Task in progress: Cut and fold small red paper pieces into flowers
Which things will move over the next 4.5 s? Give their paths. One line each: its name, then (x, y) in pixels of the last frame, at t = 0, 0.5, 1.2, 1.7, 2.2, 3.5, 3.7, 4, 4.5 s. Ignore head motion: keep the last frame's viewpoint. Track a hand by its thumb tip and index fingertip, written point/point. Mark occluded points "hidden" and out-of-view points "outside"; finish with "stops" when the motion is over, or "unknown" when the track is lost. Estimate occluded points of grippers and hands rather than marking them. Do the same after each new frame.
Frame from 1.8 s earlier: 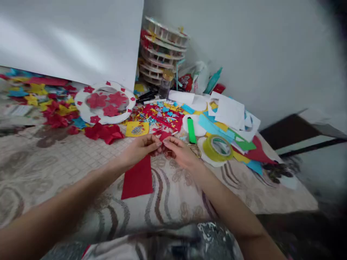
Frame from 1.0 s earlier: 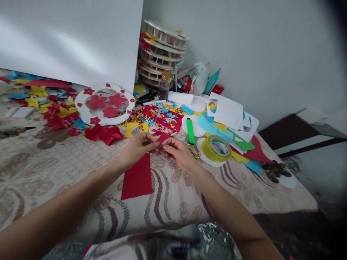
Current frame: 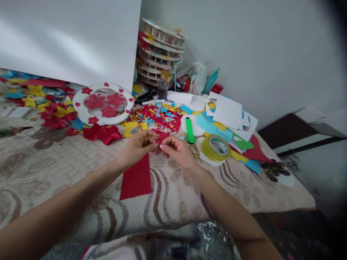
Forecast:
small red paper flower: (159, 143) (159, 143) (161, 146) (162, 143) (162, 144) (172, 126) (171, 120) hidden hidden
left hand: (160, 145)/(159, 138) (161, 146)/(157, 140) (161, 144)/(160, 147) (161, 143)/(160, 146) (162, 148)/(162, 150) (146, 125)/(146, 130) (149, 129)/(148, 133) (152, 136)/(150, 140) (153, 141)/(151, 143)
right hand: (161, 146)/(163, 147) (162, 146)/(162, 146) (161, 146)/(163, 150) (165, 141)/(166, 145) (165, 141)/(166, 146) (175, 122)/(175, 126) (173, 118)/(171, 117) (170, 145)/(160, 141) (167, 140)/(164, 137)

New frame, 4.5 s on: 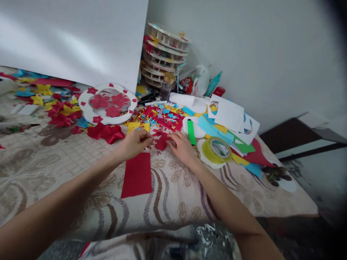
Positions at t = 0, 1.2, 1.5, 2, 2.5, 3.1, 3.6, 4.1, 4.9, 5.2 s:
small red paper strip: (162, 142) (168, 137) (172, 133) (154, 126) (150, 123) (140, 114) (142, 115) (141, 114) (162, 144) (159, 130)
left hand: (155, 141)/(153, 143) (163, 141)/(158, 146) (152, 129)/(153, 139) (152, 129)/(148, 135) (149, 127)/(146, 132) (141, 118)/(139, 125) (143, 120)/(141, 127) (142, 119)/(139, 126) (160, 140)/(157, 149) (153, 131)/(151, 138)
right hand: (168, 141)/(166, 138) (176, 134)/(179, 138) (181, 129)/(184, 134) (164, 145)/(162, 147) (164, 142)/(162, 144) (148, 124)/(148, 129) (151, 125)/(151, 130) (150, 128)/(148, 129) (172, 144)/(163, 136) (178, 144)/(176, 145)

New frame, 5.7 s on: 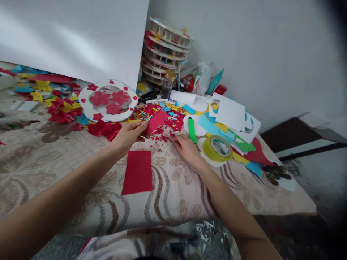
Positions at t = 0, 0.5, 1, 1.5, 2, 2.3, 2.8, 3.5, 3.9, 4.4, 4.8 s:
small red paper strip: (156, 122) (155, 121) (152, 116) (148, 112) (146, 110) (147, 111) (147, 112) (153, 119) (166, 135) (171, 134) (170, 137)
left hand: (150, 124)/(149, 131) (150, 122)/(149, 131) (146, 118)/(146, 126) (141, 115)/(142, 122) (139, 113)/(139, 121) (140, 114)/(140, 122) (140, 115)/(141, 122) (147, 120)/(146, 129) (155, 132)/(158, 134) (162, 142)/(161, 142) (163, 143)/(160, 143)
right hand: (175, 143)/(173, 145) (177, 142)/(175, 143) (176, 143)/(174, 145) (174, 137)/(172, 139) (152, 124)/(151, 124) (175, 141)/(173, 144) (177, 145)/(172, 148) (158, 134)/(158, 129) (172, 141)/(164, 132) (171, 145)/(166, 135) (168, 144)/(167, 145)

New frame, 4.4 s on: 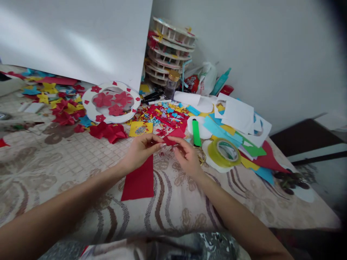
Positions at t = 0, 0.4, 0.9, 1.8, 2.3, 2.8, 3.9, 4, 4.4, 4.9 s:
small red paper strip: (173, 137) (173, 140) (172, 141) (174, 144) (176, 144) (176, 145) (178, 146) (178, 146) (176, 146) (173, 143)
left hand: (164, 146)/(163, 145) (165, 146)/(162, 147) (165, 148)/(161, 148) (166, 150)/(162, 143) (167, 152)/(164, 145) (167, 149)/(163, 151) (166, 146)/(165, 151) (166, 147)/(164, 152) (165, 147)/(163, 153) (164, 144)/(161, 150)
right hand: (174, 149)/(168, 138) (170, 148)/(170, 149) (171, 147)/(172, 151) (170, 148)/(175, 140) (171, 146)/(174, 139) (171, 146)/(173, 142) (172, 146)/(175, 142) (171, 147)/(174, 142) (168, 149)/(171, 143) (169, 148)/(169, 145)

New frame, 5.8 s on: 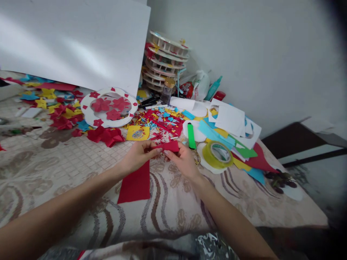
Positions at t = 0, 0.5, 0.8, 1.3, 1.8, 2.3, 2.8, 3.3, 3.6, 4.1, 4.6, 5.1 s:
small red paper strip: (169, 147) (166, 143) (165, 142) (165, 145) (157, 130) (160, 138) (160, 139) (159, 139) (159, 139) (158, 140) (153, 142) (158, 148)
gold-handled scissors: (196, 157) (188, 153) (192, 153) (181, 140) (170, 155) (165, 156) (164, 156) (164, 156) (164, 156) (163, 156) (169, 156) (185, 158)
left hand: (163, 150)/(159, 154) (160, 145)/(156, 151) (160, 144)/(156, 150) (161, 147)/(157, 152) (150, 132)/(151, 134) (156, 138)/(154, 142) (157, 140)/(153, 143) (157, 140)/(152, 143) (156, 140)/(152, 142) (157, 140)/(153, 143) (157, 141)/(153, 144) (162, 150)/(161, 154)
right hand: (165, 151)/(166, 148) (193, 158)/(191, 154) (197, 161)/(194, 153) (171, 145)/(176, 149) (171, 160)/(166, 166) (167, 162)/(163, 171) (166, 163)/(163, 171) (166, 162)/(163, 170) (165, 163)/(163, 171) (163, 164)/(163, 173) (167, 159)/(170, 168) (190, 162)/(188, 159)

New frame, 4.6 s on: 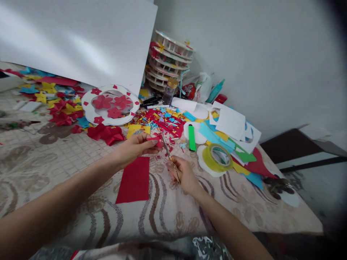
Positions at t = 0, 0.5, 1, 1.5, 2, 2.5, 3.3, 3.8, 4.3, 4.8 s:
small red paper strip: (155, 142) (159, 149) (163, 149) (164, 151) (165, 147) (164, 153) (163, 151) (166, 149) (164, 149) (163, 151)
gold-handled scissors: (170, 157) (185, 160) (199, 169) stops
left hand: (158, 142)/(155, 144) (163, 151)/(162, 155) (162, 146)/(161, 154) (163, 150)/(160, 153) (163, 149)/(162, 154) (162, 155)/(160, 153) (161, 155)/(162, 149) (164, 153)/(162, 153) stops
right hand: (168, 160)/(170, 170) (191, 164)/(188, 161) (167, 150)/(169, 155) (167, 150)/(168, 153) (168, 153)/(168, 155) (167, 151)/(167, 154) (171, 153)/(168, 148) (169, 153)/(170, 154) stops

